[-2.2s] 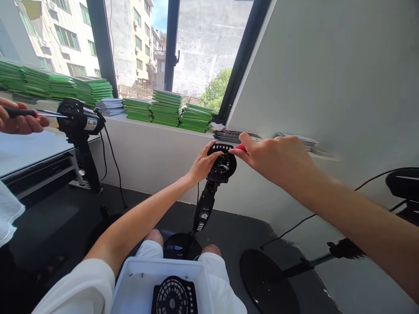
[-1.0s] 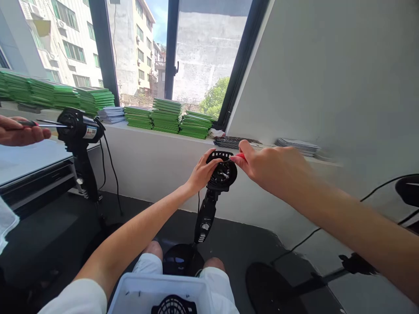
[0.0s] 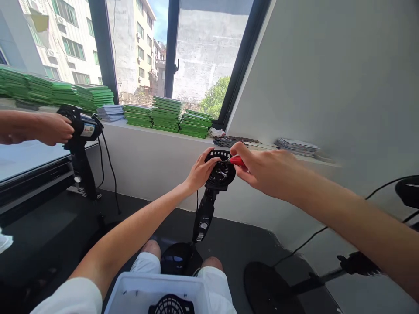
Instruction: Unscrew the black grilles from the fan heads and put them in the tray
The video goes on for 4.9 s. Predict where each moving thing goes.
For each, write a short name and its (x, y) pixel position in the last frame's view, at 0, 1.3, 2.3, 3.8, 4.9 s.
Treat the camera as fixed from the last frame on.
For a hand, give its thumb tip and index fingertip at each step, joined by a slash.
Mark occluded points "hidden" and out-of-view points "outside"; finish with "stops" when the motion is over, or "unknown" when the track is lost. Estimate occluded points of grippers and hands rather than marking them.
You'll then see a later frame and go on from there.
red-handled screwdriver: (236, 160) (242, 155) (245, 156) (240, 161) (243, 158)
left hand: (214, 163)/(222, 161) (217, 156)/(218, 146) (218, 154)/(221, 150) stops
right hand: (233, 163)/(236, 154) (237, 156)/(244, 151) (240, 160)/(239, 151) (239, 160)/(239, 158) (238, 159)/(245, 155)

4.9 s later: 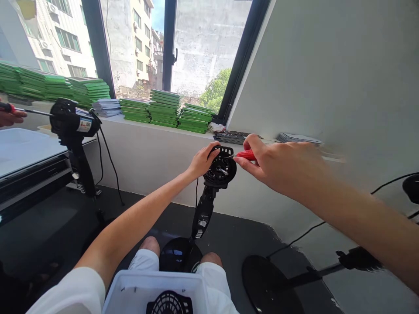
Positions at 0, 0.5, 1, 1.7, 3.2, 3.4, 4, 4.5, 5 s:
red-handled screwdriver: (246, 155) (239, 157) (235, 283) outside outside (222, 301) (155, 286) (168, 282) (188, 277)
black round plastic grille: (169, 305) (169, 305) (169, 305) (169, 305) outside outside outside outside outside
left hand: (218, 150)/(223, 146) (218, 149)/(223, 144) (147, 264)/(148, 267) (130, 308)/(137, 290) outside/(164, 288) outside/(149, 312) outside outside (174, 282)/(177, 281)
right hand: (241, 156)/(249, 152) (234, 155)/(243, 148) (234, 302)/(235, 288) outside outside/(222, 308) (220, 303)/(218, 297) (115, 295)/(117, 283) (135, 303)/(135, 302) (173, 276)/(178, 282)

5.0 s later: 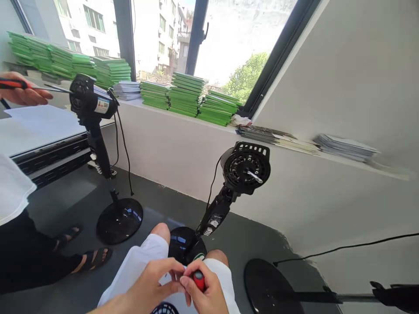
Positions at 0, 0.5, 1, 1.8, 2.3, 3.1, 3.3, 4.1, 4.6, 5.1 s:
red-handled screwdriver: (198, 279) (230, 270) (278, 253) (249, 161) (250, 157) (296, 156) (296, 154) (250, 181) (258, 178) (270, 199)
left hand: (183, 281)/(185, 279) (214, 255)/(213, 261) (234, 229)/(235, 219) (244, 175)/(235, 149) (240, 170)/(235, 157) (240, 168)/(238, 163) (240, 168)/(239, 167) (238, 168)/(241, 170) (234, 172)/(237, 173) (238, 171)/(242, 171)
right hand: (182, 276)/(186, 281) (218, 256)/(216, 263) (254, 234)/(253, 236) (239, 163)/(241, 168) (237, 163)/(241, 153) (283, 130)/(309, 166) (281, 130)/(294, 161) (245, 187)/(246, 180) (256, 182)/(264, 176) (276, 205)/(272, 207)

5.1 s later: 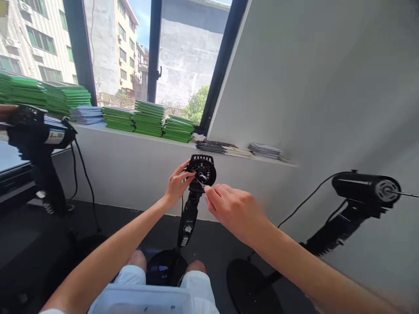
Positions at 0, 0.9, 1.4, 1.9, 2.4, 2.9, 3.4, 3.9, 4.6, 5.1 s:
red-handled screwdriver: (208, 189) (212, 191) (213, 187) (205, 185) (207, 181) (203, 174) (200, 170) (205, 164) (205, 166) (203, 169)
right hand: (211, 192)/(210, 195) (217, 192)/(209, 192) (206, 186)/(219, 190) (203, 184)/(210, 185) (199, 180)/(210, 179) (199, 175)/(212, 171) (199, 169)/(207, 165) (201, 164)/(210, 161) (202, 169)/(210, 163) (199, 170)/(207, 164)

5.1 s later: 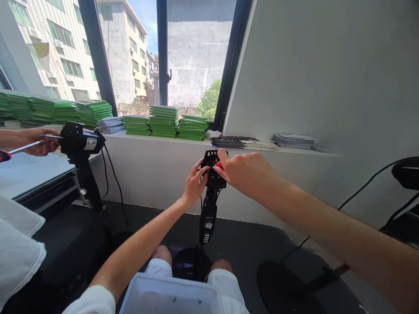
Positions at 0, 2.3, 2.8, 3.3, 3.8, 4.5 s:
red-handled screwdriver: (219, 166) (219, 175) (217, 176) (216, 177) (220, 175) (221, 169)
left hand: (205, 174)/(210, 168) (205, 171)/(207, 163) (206, 171)/(207, 165) (205, 171)/(208, 165) (206, 171)/(208, 165) (201, 170)/(208, 159)
right hand: (215, 167)/(223, 161) (219, 176)/(222, 169) (217, 181)/(216, 170) (215, 181)/(216, 169) (216, 177)/(220, 169) (219, 171)/(228, 166)

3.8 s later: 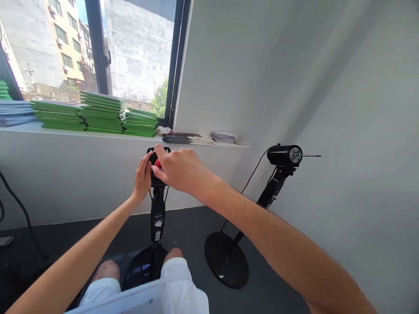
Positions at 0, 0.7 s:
right hand: (153, 166)/(158, 158) (157, 159)/(167, 154)

